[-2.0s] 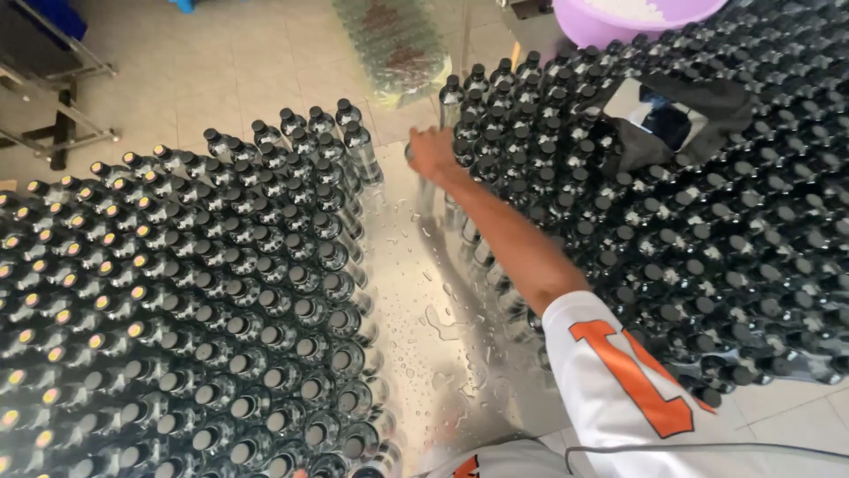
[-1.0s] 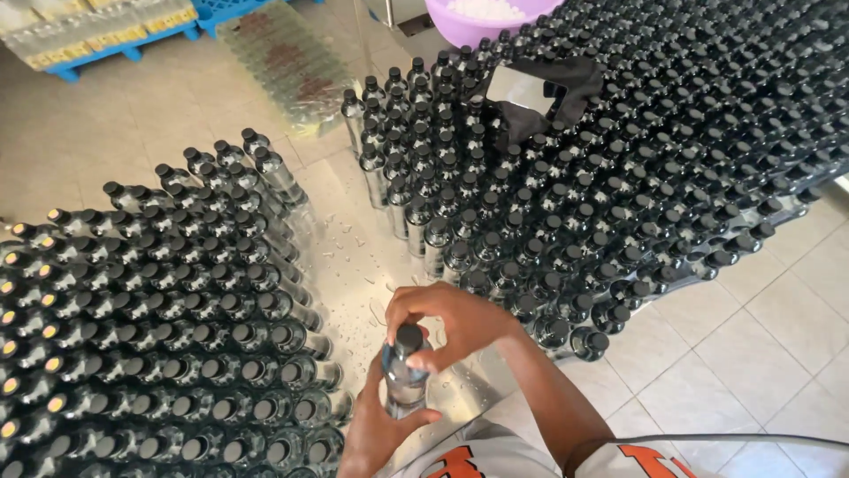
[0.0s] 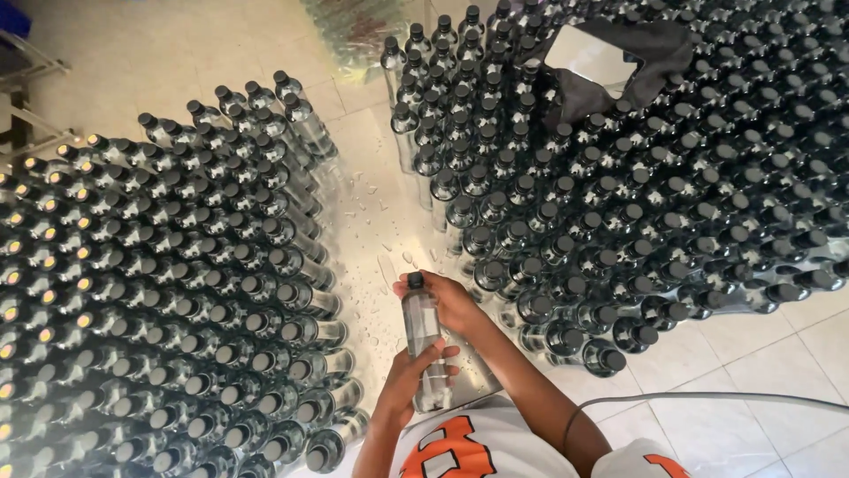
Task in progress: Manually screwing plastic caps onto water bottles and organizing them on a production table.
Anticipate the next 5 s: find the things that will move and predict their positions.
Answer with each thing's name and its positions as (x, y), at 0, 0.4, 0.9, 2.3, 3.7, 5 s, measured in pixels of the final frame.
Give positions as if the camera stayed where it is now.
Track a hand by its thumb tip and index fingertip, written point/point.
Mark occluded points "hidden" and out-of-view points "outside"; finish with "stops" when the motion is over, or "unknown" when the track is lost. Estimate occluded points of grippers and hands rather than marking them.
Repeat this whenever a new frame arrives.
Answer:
clear water bottle with black cap: (426, 343) (421, 343) (408, 341) (422, 361) (423, 368) (416, 371)
left hand: (442, 341)/(443, 337) (438, 343)/(439, 339) (433, 357)/(428, 343) (440, 372)/(452, 360) (431, 374)/(459, 370) (420, 378)/(447, 374)
right hand: (420, 271)/(402, 278) (414, 274)/(399, 282) (408, 295)/(411, 301) (431, 273)/(403, 276) (445, 261)/(395, 275) (425, 273)/(419, 293)

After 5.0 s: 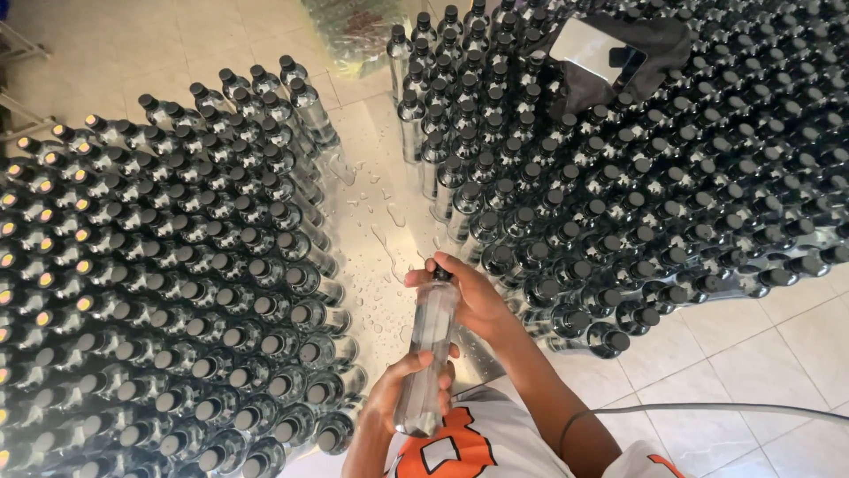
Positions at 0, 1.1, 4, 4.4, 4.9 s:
clear water bottle with black cap: (428, 351) (416, 299) (320, 138) stops
clear water bottle with black cap: (411, 130) (411, 130) (370, 231) (396, 325) (417, 338)
left hand: (431, 359)/(456, 356) (423, 322)/(399, 292) unknown
right hand: (436, 256)/(430, 275) (442, 251)/(423, 255) (364, 217)/(374, 214) (398, 302)/(389, 294) (410, 263)/(392, 274)

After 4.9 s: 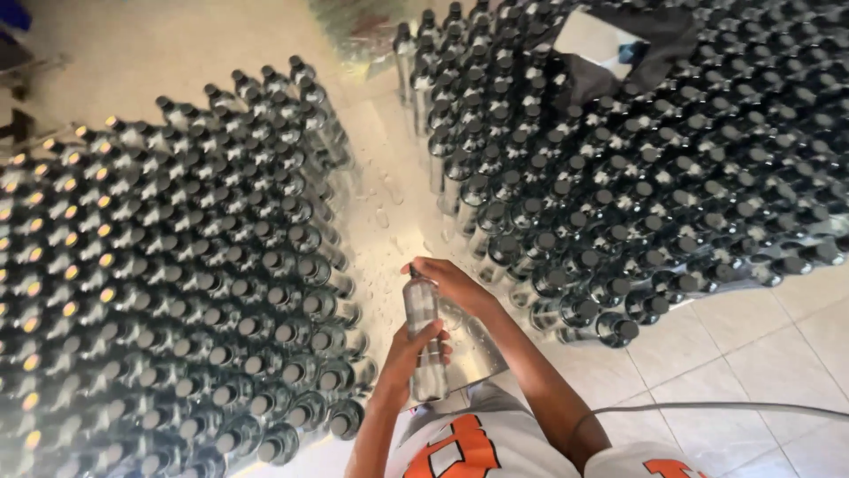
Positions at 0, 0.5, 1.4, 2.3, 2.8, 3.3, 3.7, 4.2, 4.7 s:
left hand: (439, 323)/(439, 320) (444, 324)/(447, 321) (433, 323)/(440, 318) (442, 331)/(444, 327) (447, 333)/(445, 330) (449, 336)/(453, 333) (440, 337)/(461, 326) (448, 337)/(446, 333) (436, 336)/(455, 325)
right hand: (415, 260)/(399, 272) (423, 268)/(405, 276) (421, 263)/(410, 267) (428, 246)/(394, 260) (424, 258)/(412, 269) (437, 251)/(404, 264) (438, 255)/(417, 268) (428, 256)/(414, 272) (435, 248)/(394, 262)

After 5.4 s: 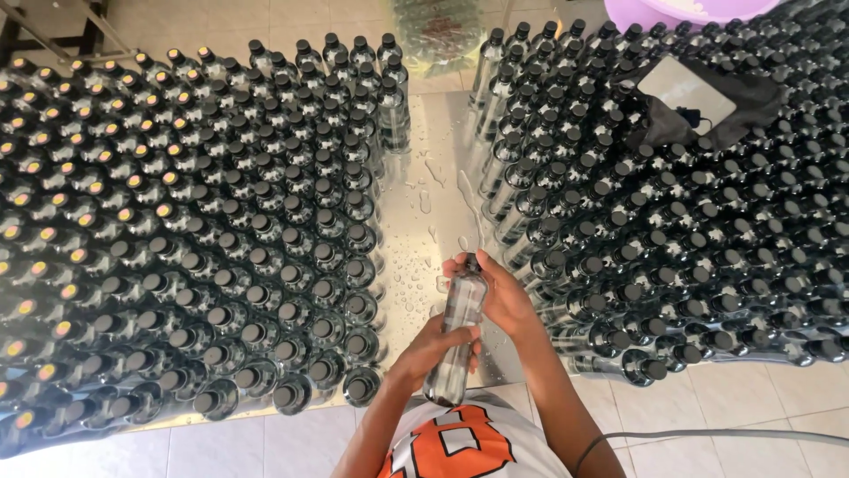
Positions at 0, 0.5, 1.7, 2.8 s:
clear water bottle with black cap: (458, 332) (462, 335) (444, 324) (410, 147)
left hand: (479, 330)/(480, 330) (467, 316)/(481, 332) (449, 329)/(445, 299) (387, 348)/(371, 316)
right hand: (479, 251)/(455, 257) (485, 249)/(466, 256) (478, 274)/(470, 277) (401, 123)/(411, 110)

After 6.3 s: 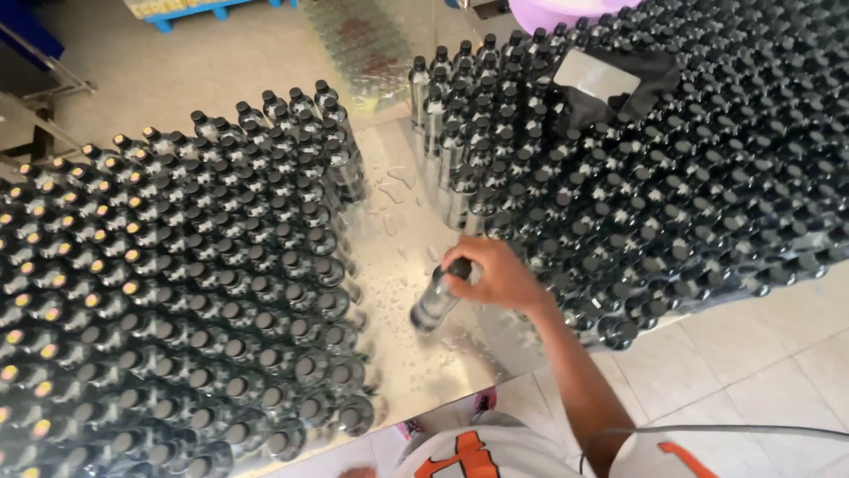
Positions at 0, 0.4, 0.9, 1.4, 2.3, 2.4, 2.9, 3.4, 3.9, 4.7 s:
clear water bottle with black cap: (439, 296) (472, 348) (488, 346) (488, 352) (441, 346) (435, 345) (438, 347) (447, 336) (446, 333) (451, 342)
left hand: (394, 454)/(395, 448) (494, 379)/(470, 339) (506, 336)/(503, 337) (507, 341)/(498, 340) (461, 349)/(455, 335) (454, 347)/(453, 335) (442, 347)/(465, 332) (464, 334)/(464, 334) (470, 330)/(455, 326) (471, 341)/(466, 338)
right hand: (442, 277)/(442, 271) (471, 308)/(453, 302) (467, 277)/(447, 292) (470, 285)/(450, 298) (453, 307)/(450, 296) (441, 293)/(430, 291) (438, 264)/(414, 275) (467, 249)/(429, 258) (449, 265)/(441, 274) (451, 267)/(436, 277)

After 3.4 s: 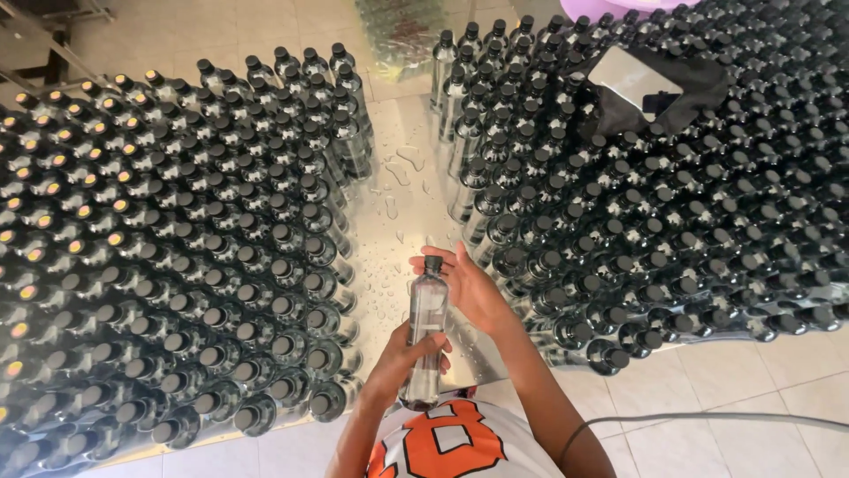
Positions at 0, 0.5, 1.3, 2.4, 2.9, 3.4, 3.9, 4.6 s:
clear water bottle with black cap: (426, 333) (426, 329) (430, 339) (412, 361) (409, 353) (418, 352) (413, 356) (418, 309)
left hand: (444, 335)/(444, 334) (452, 330)/(437, 322) (450, 343)/(446, 337) (425, 368)/(433, 361) (404, 348)/(444, 355) (431, 358)/(438, 355) (407, 346)/(446, 353) (430, 345)/(413, 310)
right hand: (460, 246)/(422, 248) (441, 259)/(430, 267) (442, 262)/(426, 269) (442, 280)/(414, 289) (452, 267)/(432, 280) (453, 269)/(434, 282) (455, 271)/(437, 281) (437, 263)/(423, 265)

